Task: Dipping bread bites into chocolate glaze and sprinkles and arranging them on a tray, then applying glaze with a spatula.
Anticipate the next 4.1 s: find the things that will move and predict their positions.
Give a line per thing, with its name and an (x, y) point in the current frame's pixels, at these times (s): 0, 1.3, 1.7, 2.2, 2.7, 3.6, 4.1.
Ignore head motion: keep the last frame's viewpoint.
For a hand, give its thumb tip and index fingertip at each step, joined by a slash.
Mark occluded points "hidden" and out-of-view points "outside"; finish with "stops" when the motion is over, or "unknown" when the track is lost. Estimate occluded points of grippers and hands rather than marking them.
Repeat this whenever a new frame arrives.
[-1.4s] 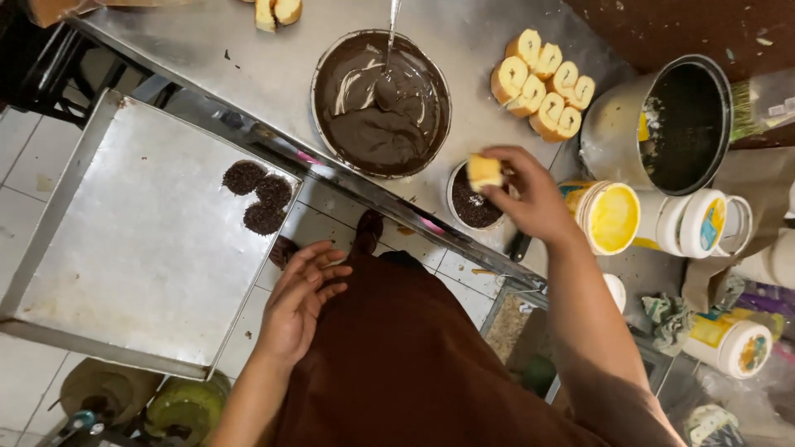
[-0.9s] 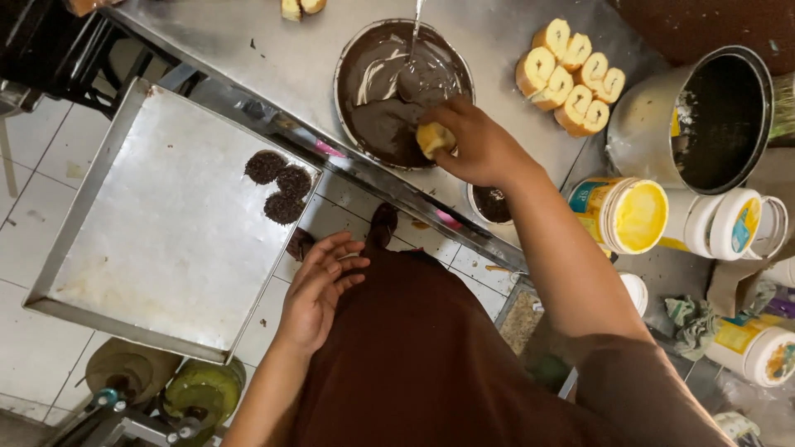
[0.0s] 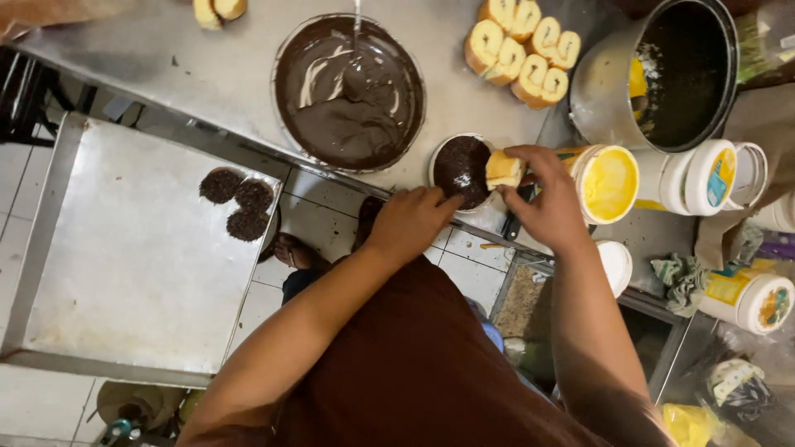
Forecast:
chocolate-dipped roll slice: (503, 170) (453, 172) (485, 169) (505, 167) (466, 189) (191, 222) (208, 216)
left hand: (449, 214)/(457, 201) (375, 253)/(380, 242) (348, 267)/(350, 257) (348, 272)/(347, 263) (413, 253)/(392, 199) (209, 225)/(162, 203) (198, 237)/(178, 226)
right hand: (501, 190)/(507, 152) (464, 186)/(452, 160) (489, 190)/(489, 154) (523, 184)/(515, 151) (489, 202)/(467, 168) (319, 283)/(308, 262) (387, 266)/(370, 248)

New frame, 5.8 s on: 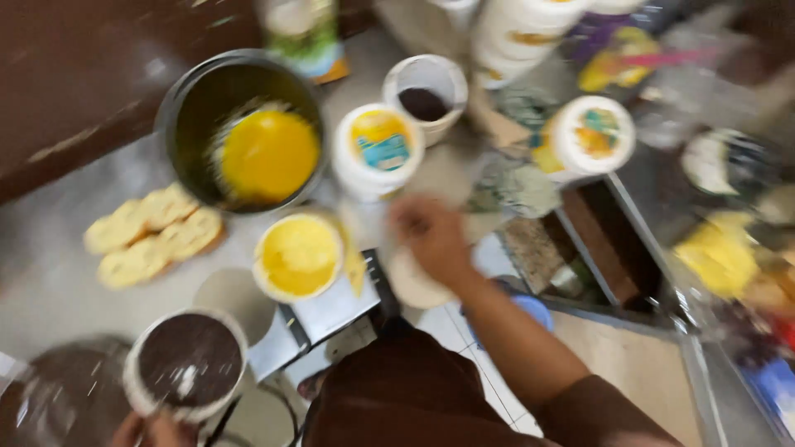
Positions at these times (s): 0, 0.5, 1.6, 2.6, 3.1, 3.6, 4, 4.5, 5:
white sprinkles tub lid with label: (189, 361) (372, 236) (425, 77) (419, 85) (417, 70) (431, 90) stops
small white SP tub: (378, 145) (378, 145) (378, 145) (378, 145) (378, 145) (378, 145) (415, 79) (378, 67) (378, 67)
white lid with teal and orange label: hidden hidden hidden hidden hidden hidden (364, 152) (377, 152) (427, 86)
left hand: (161, 408)/(150, 402) (321, 261)/(331, 245) (372, 344)/(373, 321) (366, 356)/(369, 335) (372, 366)/(376, 346) (375, 372)/(379, 350) (362, 381)/(364, 358) stops
right hand: (401, 224)/(392, 215) (430, 236)/(421, 235) (463, 81)/(465, 67) (460, 88)/(451, 72) (449, 78)/(445, 75) (354, 193)/(357, 98) (376, 138)/(388, 49) (372, 210)/(362, 108) (409, 132)/(427, 59)

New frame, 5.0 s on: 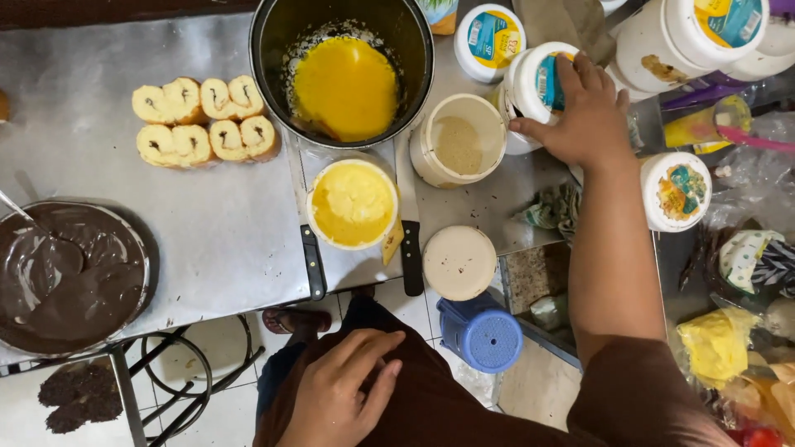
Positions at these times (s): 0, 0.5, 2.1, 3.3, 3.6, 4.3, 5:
white lid with teal and orange label: (549, 82) (498, 102) (467, 134) stops
white tub of chopped nuts: (677, 43) (677, 43) (662, 44) (560, 35) (514, 32) (216, 377) (196, 358)
white nut tub lid: (720, 21) (720, 21) hidden hidden hidden (256, 346) (279, 258)
left hand: (395, 363)/(403, 335) (393, 358)/(401, 334) (404, 346)/(410, 327) (368, 327)/(371, 304) (357, 327)/(359, 295) (188, 417)/(210, 344) (108, 394)/(146, 356)
right hand: (513, 122)/(561, 53) (467, 149)/(510, 74) (648, 26)/outside unknown

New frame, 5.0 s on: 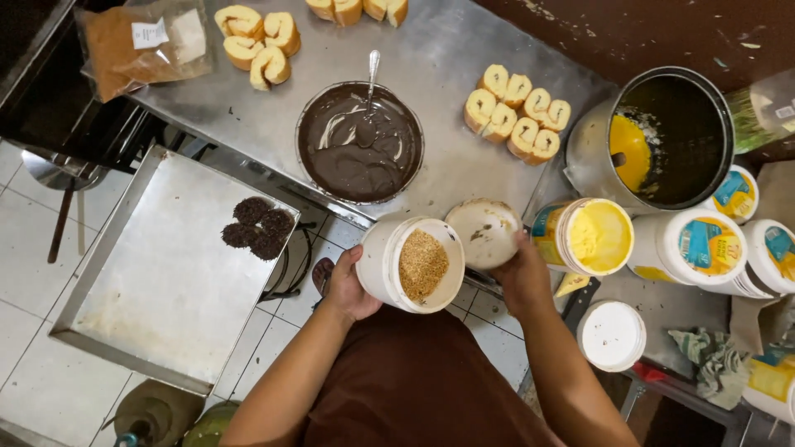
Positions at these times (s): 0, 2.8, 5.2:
left hand: (360, 243)/(395, 236) outside outside
right hand: (519, 229)/(498, 233) outside unknown

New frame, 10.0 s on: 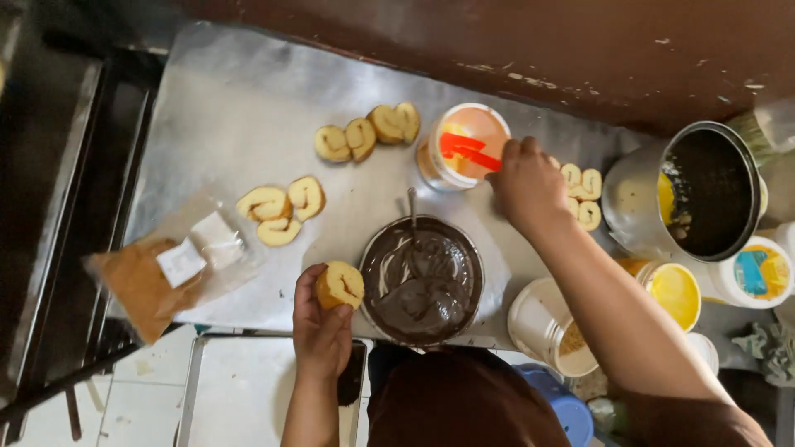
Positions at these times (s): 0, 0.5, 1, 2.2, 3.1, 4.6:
red spatula: (470, 150) (482, 129) (489, 130) (521, 151) (510, 327) (530, 306)
plain yellow roll slice: (340, 286) (408, 173) (414, 168) (398, 195) (422, 251) (425, 296)
left hand: (347, 307)/(321, 270) (412, 188)/(407, 143) (424, 182)/(416, 142) (390, 211)/(389, 172) (432, 297)/(413, 232) (430, 343)/(419, 274)
right hand: (489, 179)/(515, 154) (509, 157)/(505, 158) (517, 160)/(511, 156) (545, 191)/(553, 181) (552, 315)/(546, 311) (564, 330)/(557, 309)

